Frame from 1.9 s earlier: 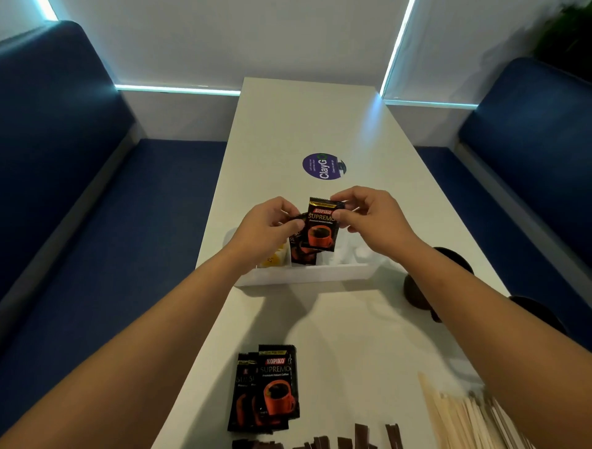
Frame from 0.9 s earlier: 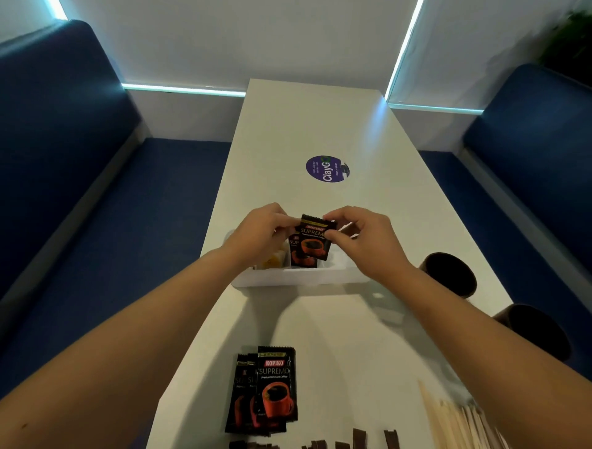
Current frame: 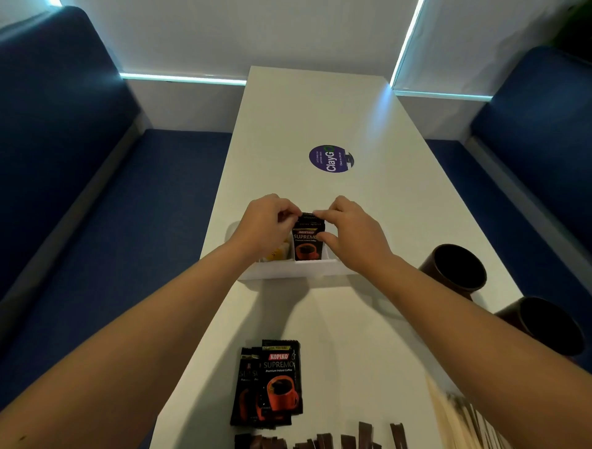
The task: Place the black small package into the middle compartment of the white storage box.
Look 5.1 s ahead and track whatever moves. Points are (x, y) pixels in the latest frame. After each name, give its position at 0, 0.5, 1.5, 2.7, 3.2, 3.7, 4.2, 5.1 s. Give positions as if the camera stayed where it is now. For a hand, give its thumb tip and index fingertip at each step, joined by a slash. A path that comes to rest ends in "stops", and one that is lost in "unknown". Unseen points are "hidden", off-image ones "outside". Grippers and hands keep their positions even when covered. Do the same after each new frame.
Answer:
black coffee sachets: (281, 377) (281, 377) (296, 373) (327, 219) (312, 228) (309, 236) (308, 243) (309, 253)
black coffee sachet: (256, 385) (256, 385) (266, 383) (267, 233) (257, 234) (258, 237) (267, 239) (309, 223)
left hand: (292, 210)/(298, 208) (293, 214)/(296, 206) (267, 377)/(266, 341) (261, 219)/(261, 206) (248, 223)/(244, 210) (249, 226)/(246, 214) (258, 227)/(257, 216) (301, 261)/(278, 206)
right hand: (318, 231)/(314, 205) (320, 233)/(318, 206) (291, 390)/(293, 337) (340, 210)/(326, 190) (323, 220)/(312, 201) (319, 226)/(312, 214) (320, 230)/(312, 216) (328, 212)/(321, 209)

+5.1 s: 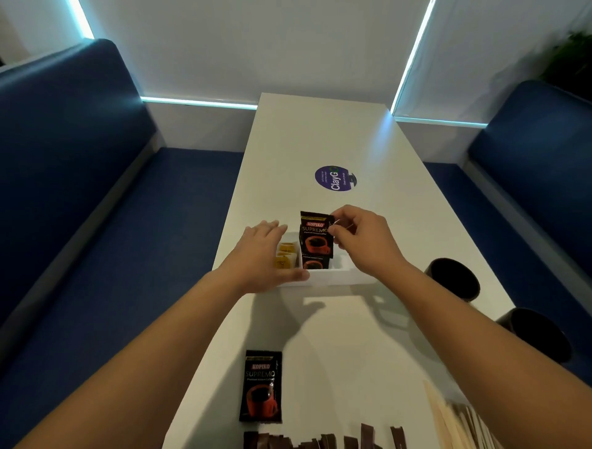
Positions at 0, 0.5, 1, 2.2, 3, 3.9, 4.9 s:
black coffee sachet: (316, 235) (316, 257) (315, 260) (313, 264) hidden hidden hidden
black coffee sachet: (262, 386) (262, 386) (262, 386) (269, 350) (324, 272) (314, 248) (307, 262)
left hand: (309, 270)/(287, 220) (302, 273)/(283, 225) (303, 274)/(283, 226) (277, 358)/(277, 323) (308, 284)/(300, 239) (303, 282)/(291, 228) (291, 289)/(288, 232)
right hand: (333, 226)/(328, 223) (332, 252)/(324, 239) (327, 255)/(320, 234) (313, 325)/(315, 290) (340, 266)/(338, 270) (328, 247)/(327, 241) (318, 260)/(310, 232)

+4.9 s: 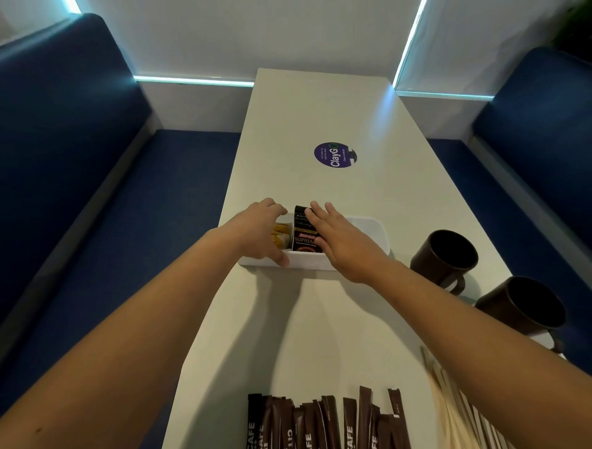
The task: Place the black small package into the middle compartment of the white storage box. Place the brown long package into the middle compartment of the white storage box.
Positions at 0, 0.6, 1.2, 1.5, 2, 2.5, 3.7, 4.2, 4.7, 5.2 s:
brown sugar stick: hidden hidden outside (366, 448) (363, 412) (355, 336) (333, 220) (329, 221) stops
bunch of brown sugar sticks: hidden hidden outside outside (399, 440) (404, 364) (342, 222) (342, 220) (338, 223) (338, 223)
brown sugar stick: hidden hidden hidden hidden hidden hidden hidden hidden (367, 429) outside
left hand: (291, 263)/(287, 207) (301, 261)/(289, 200) (366, 413)/(341, 375) (385, 431)/(355, 405) (373, 388)/(361, 398) (362, 312)/(359, 302) (337, 202)/(336, 196) (335, 201)/(332, 192) (346, 224)/(342, 209) (375, 414)/(361, 390)
right hand: (317, 235)/(309, 206) (330, 245)/(330, 211) (381, 448)/(401, 409) outside (389, 437)/(398, 418) (393, 366)/(395, 357) (344, 221)/(343, 209) (347, 215)/(347, 202) (360, 251)/(361, 239) (382, 435)/(399, 417)

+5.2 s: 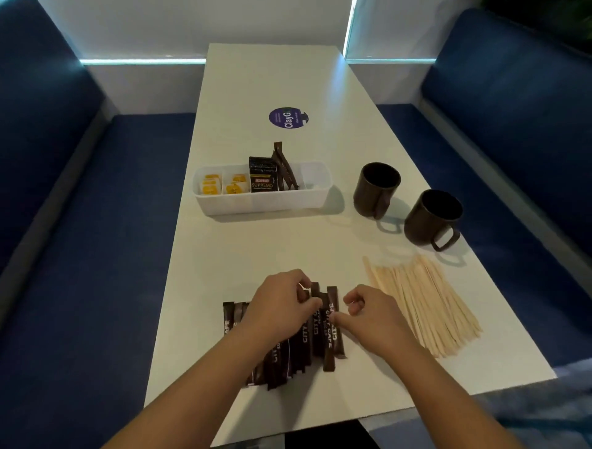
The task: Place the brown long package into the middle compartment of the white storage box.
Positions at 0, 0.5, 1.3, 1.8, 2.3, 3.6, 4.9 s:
brown sugar stick: (316, 318) (315, 312) (286, 177) (285, 147) (287, 156) stops
brown sugar stick: (335, 320) (345, 318) (321, 182) (299, 161) (299, 168) (296, 163) (296, 163)
brown sugar stick: hidden hidden (306, 343) (306, 343) (306, 343) (306, 343) (302, 247)
brown sugar stick: (328, 336) (328, 336) (328, 336) (328, 336) (328, 336) (328, 336) (320, 252)
left hand: (321, 297)/(312, 285) (315, 304)/(303, 313) (288, 173)/(281, 158) (287, 149)/(284, 127) (289, 151)/(284, 146) (303, 237)/(295, 228) (296, 224)/(294, 232)
right hand: (328, 313)/(343, 301) (347, 324)/(345, 313) (318, 177)/(323, 176) (299, 156)/(301, 152) (302, 157)/(299, 156) (308, 241)/(312, 229) (313, 240)/(318, 228)

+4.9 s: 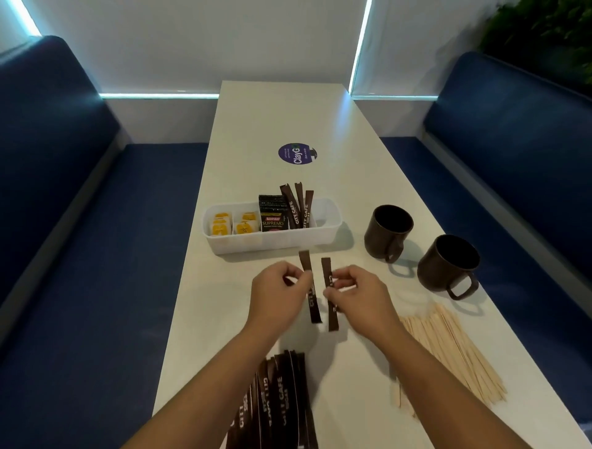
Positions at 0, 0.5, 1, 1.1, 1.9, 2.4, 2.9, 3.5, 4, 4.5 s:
brown sugar stick: (310, 287) (293, 187) (291, 210) (290, 210) (293, 210) (296, 209) (290, 207) (290, 207) hidden hidden
brown sugar stick: (330, 294) (313, 186) (316, 214) (315, 213) (308, 216) (308, 216) stops
bunch of brown sugar sticks: hidden hidden hidden hidden hidden hidden (236, 406) (236, 406) (243, 378) (247, 351)
bunch of brown sugar sticks: hidden hidden hidden hidden hidden hidden (305, 391) (305, 391) (310, 381) (317, 364)
left hand: (308, 271)/(306, 280) (293, 170)/(289, 149) (291, 192)/(289, 178) (289, 194)/(288, 180) (291, 194)/(290, 178) (295, 191)/(294, 176) (288, 201)/(286, 194) (272, 349)/(257, 331) (242, 380)/(225, 361) (245, 349)/(237, 339)
right hand: (325, 289)/(331, 275) (309, 178)/(314, 162) (314, 205)/(314, 200) (313, 205)/(313, 200) (309, 197)/(304, 183) (307, 200)/(307, 185) (308, 211)/(310, 198) (286, 376)/(308, 359) (301, 395)/(305, 379) (309, 372)/(306, 365)

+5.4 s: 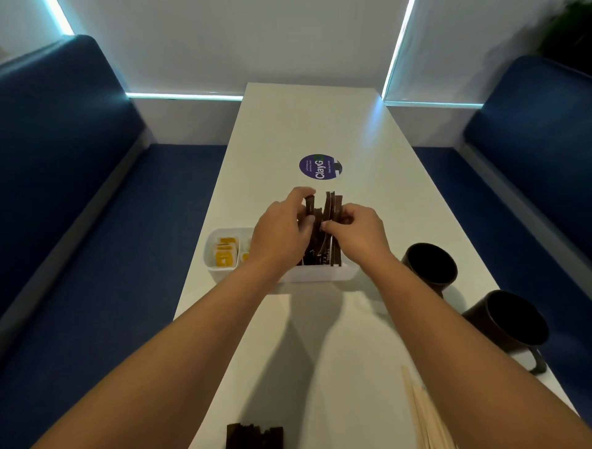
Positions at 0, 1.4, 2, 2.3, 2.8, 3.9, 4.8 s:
bunch of brown sugar sticks: (332, 229) (328, 234) (323, 238) (323, 238) (323, 238) (323, 238) hidden
bunch of brown sugar sticks: (242, 437) (242, 437) (242, 437) (242, 437) (255, 434) (261, 374) (313, 233)
bunch of brown sugar sticks: (275, 439) (275, 439) (275, 439) (275, 439) (294, 436) (321, 384) (332, 230)
left hand: (311, 215)/(313, 190) (313, 222)/(312, 210) (303, 230)/(302, 214) (278, 319)/(273, 301) outside/(220, 443) (247, 415)/(254, 410) (319, 233)/(317, 222)
right hand: (324, 221)/(325, 218) (327, 227)/(328, 196) (322, 242)/(331, 207) (291, 365)/(304, 346) outside (305, 444)/(296, 434) (327, 231)/(328, 218)

